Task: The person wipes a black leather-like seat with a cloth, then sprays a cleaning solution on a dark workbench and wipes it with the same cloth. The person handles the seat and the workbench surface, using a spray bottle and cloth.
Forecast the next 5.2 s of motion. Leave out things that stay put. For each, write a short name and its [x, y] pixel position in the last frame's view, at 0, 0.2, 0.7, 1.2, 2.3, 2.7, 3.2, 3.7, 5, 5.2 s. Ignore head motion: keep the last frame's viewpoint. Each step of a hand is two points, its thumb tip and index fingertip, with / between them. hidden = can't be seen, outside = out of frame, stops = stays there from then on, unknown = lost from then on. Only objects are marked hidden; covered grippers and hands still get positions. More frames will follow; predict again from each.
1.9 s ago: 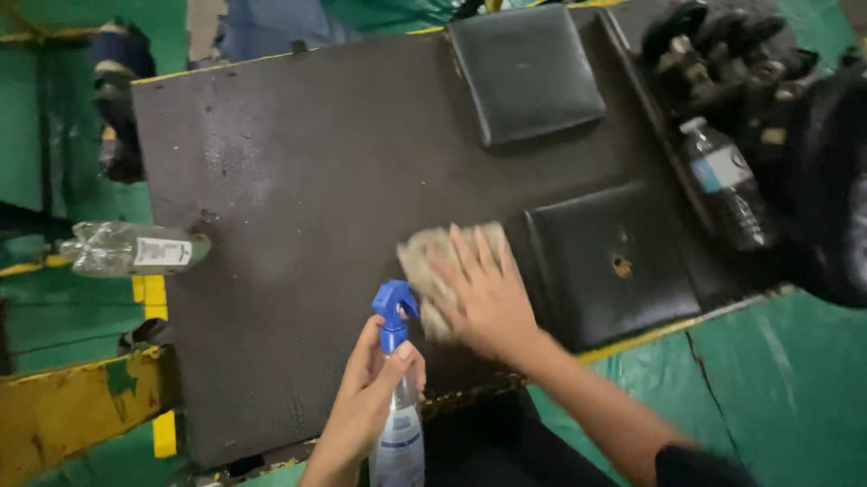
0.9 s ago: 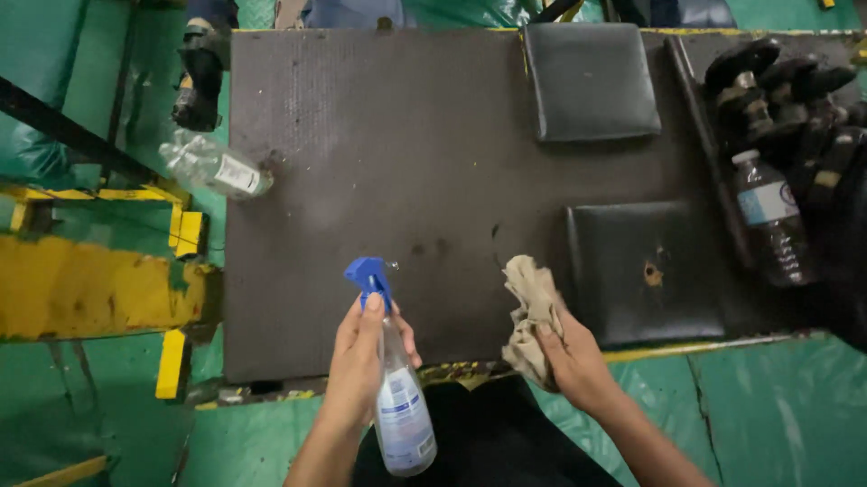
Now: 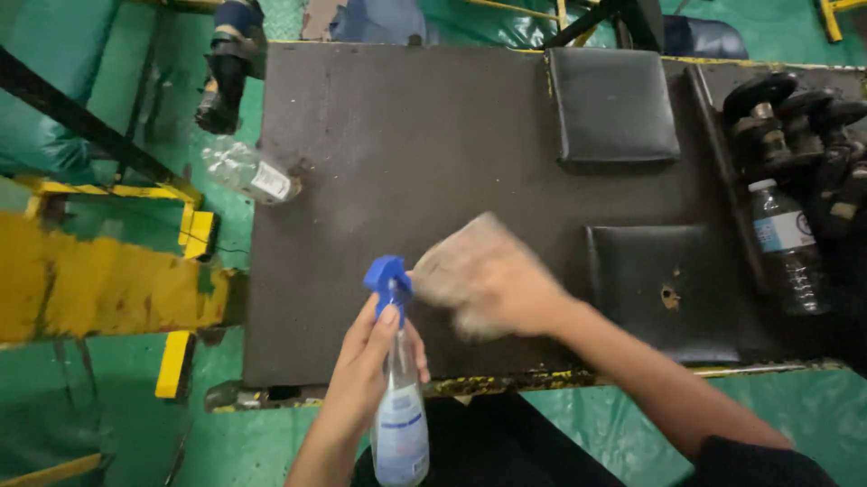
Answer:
beige cloth: [463, 271] [540, 230] [439, 163] [492, 228] [385, 136] [367, 207] [363, 78] [323, 64] [372, 318] [521, 301]
spray bottle with blue trigger: [398, 386] [434, 323] [429, 232] [440, 216] [366, 290] [348, 318] [359, 285] [347, 177] [342, 438] [348, 440]
left hand: [391, 310]/[412, 287] [432, 240]/[441, 253] [404, 150]/[413, 167] [431, 134]/[441, 152] [350, 204]/[361, 224] [322, 237]/[343, 231] [349, 211]/[359, 217] [301, 97]/[317, 122] [331, 357]/[354, 347] [346, 360]/[363, 351]
right hand: [459, 315]/[430, 285] [546, 224]/[543, 204] [429, 188]/[417, 134] [487, 255]/[464, 209] [389, 170]/[364, 124] [364, 240]/[335, 209] [370, 70]/[363, 59] [324, 49]/[311, 22] [367, 354]/[329, 324] [522, 322]/[508, 307]

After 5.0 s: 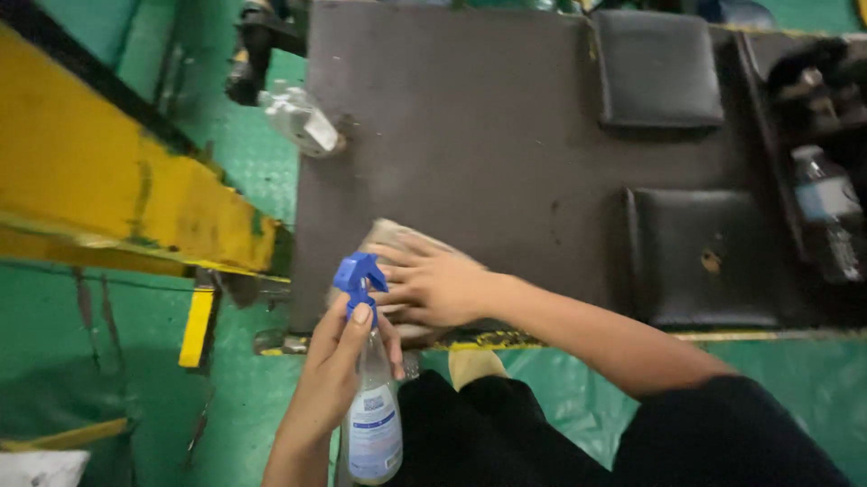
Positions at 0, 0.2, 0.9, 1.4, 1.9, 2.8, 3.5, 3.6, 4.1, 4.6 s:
beige cloth: [400, 277] [548, 270] [334, 228] [577, 308] [484, 252] [368, 265] [561, 272] [562, 231] [524, 43] [562, 195]
spray bottle with blue trigger: [371, 386] [374, 392] [367, 391] [450, 358] [418, 377] [401, 384] [511, 261] [512, 244] [492, 225] [496, 251]
left hand: [362, 307]/[384, 300] [375, 313]/[390, 309] [345, 326]/[357, 316] [469, 296]/[474, 288] [435, 311]/[446, 293] [413, 327]/[424, 321] [530, 178]/[530, 202] [534, 160]/[531, 186] [502, 141]/[508, 145] [520, 169]/[525, 181]
right hand: [393, 313]/[357, 280] [548, 292]/[534, 276] [310, 286]/[281, 250] [566, 326]/[566, 286] [460, 284]/[442, 235] [366, 314]/[333, 278] [530, 296]/[539, 249] [520, 250]/[530, 203] [503, 39]/[518, 7] [514, 226]/[539, 165]

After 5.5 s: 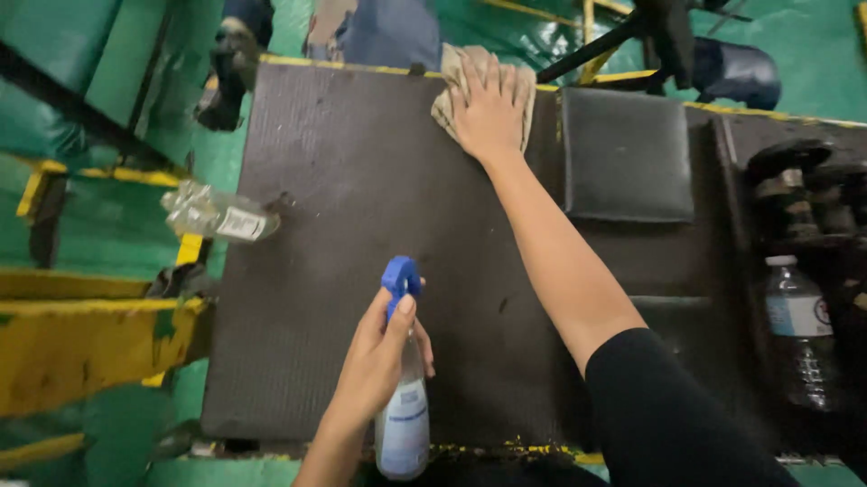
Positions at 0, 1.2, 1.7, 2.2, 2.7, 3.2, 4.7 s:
beige cloth: [477, 95] [391, 94] [417, 374] [368, 184] [406, 323] [399, 247] [321, 314]
spray bottle with blue trigger: [402, 381] [336, 415] [315, 415] [295, 456] [307, 375] [321, 221] [267, 440]
left hand: [408, 300]/[426, 285] [339, 336]/[365, 316] [320, 329]/[335, 341] [295, 366]/[319, 355] [312, 287]/[328, 287] [310, 120]/[324, 150] [272, 350]/[295, 359]
right hand: [450, 95]/[466, 57] [368, 94]/[377, 55] [410, 410]/[387, 367] [340, 204]/[344, 162] [388, 356]/[357, 329] [370, 282]/[354, 234] [307, 366]/[283, 315]

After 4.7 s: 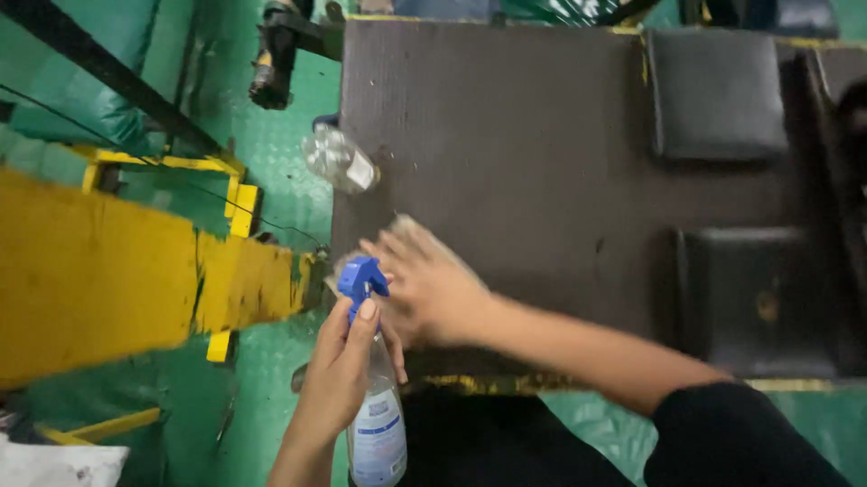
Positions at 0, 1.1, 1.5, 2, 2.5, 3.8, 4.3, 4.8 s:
beige cloth: [400, 271] [397, 232] [467, 251] [379, 36] [481, 226] [524, 92] [612, 251] [485, 246]
spray bottle with blue trigger: [374, 386] [388, 401] [404, 232] [414, 191] [433, 206] [433, 310] [436, 397] [446, 447]
left hand: [370, 302]/[387, 311] [410, 336]/[431, 321] [396, 144]/[404, 160] [404, 90]/[409, 107] [445, 116]/[447, 138] [425, 233]/[443, 213] [429, 325]/[449, 293] [446, 373]/[469, 337]
right hand: [390, 322]/[364, 273] [405, 275]/[367, 243] [448, 291]/[428, 257] [367, 65]/[349, 20] [472, 263]/[449, 212] [494, 115]/[510, 61] [587, 269]/[613, 225] [460, 278]/[449, 228]

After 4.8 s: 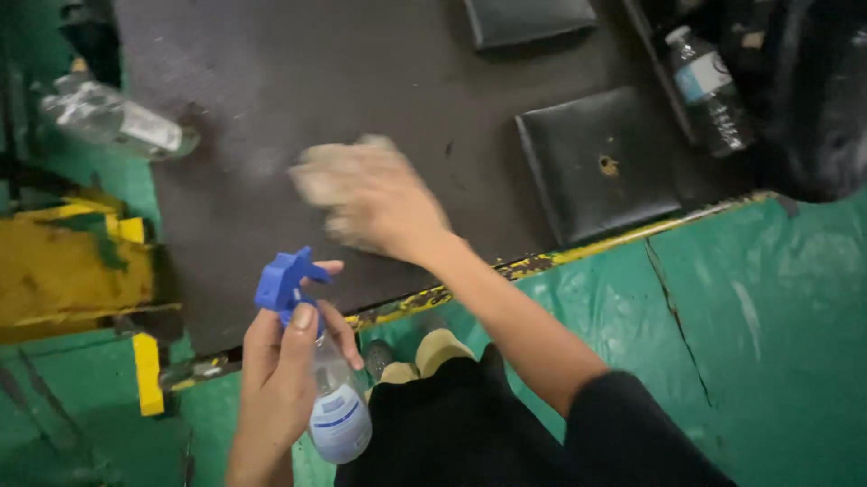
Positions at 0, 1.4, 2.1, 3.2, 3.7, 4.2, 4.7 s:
beige cloth: [349, 187] [399, 127] [289, 177] [479, 253] [776, 325] [753, 295] [751, 284]
spray bottle with blue trigger: [325, 376] [446, 271] [230, 209] [373, 217] [406, 177] [403, 209] [470, 192]
large black leather seat cushion: [820, 95] [820, 95] [820, 95] [820, 95] [820, 95] outside outside
left hand: [307, 304]/[335, 270] [425, 233]/[423, 205] [236, 217]/[205, 176] [413, 223]/[373, 185] [423, 181]/[395, 155] [411, 199]/[374, 183] [686, 268]/[672, 219]
right hand: [335, 225]/[304, 174] [401, 158]/[379, 93] [282, 218]/[235, 173] [480, 279]/[457, 235] [828, 310]/[759, 318] [800, 245]/[744, 243] [796, 244]/[775, 231]

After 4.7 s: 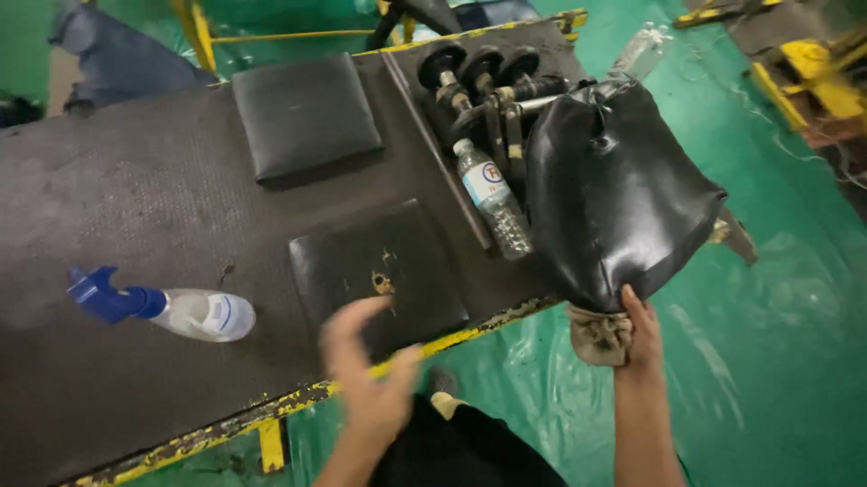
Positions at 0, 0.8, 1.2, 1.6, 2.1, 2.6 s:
beige cloth: [600, 335] [612, 382] [398, 195] [216, 189] [224, 225] [454, 269]
large black leather seat cushion: [620, 192] [534, 197] [155, 140] outside outside outside
left hand: [412, 349]/[377, 304] [441, 263]/[402, 206] outside outside [92, 230]/outside [340, 310]/[311, 267]
right hand: [627, 287]/[611, 276] [602, 343]/[601, 285] [367, 126]/[365, 94] [154, 155]/[170, 158] [164, 202]/[191, 206] [469, 260]/[434, 219]

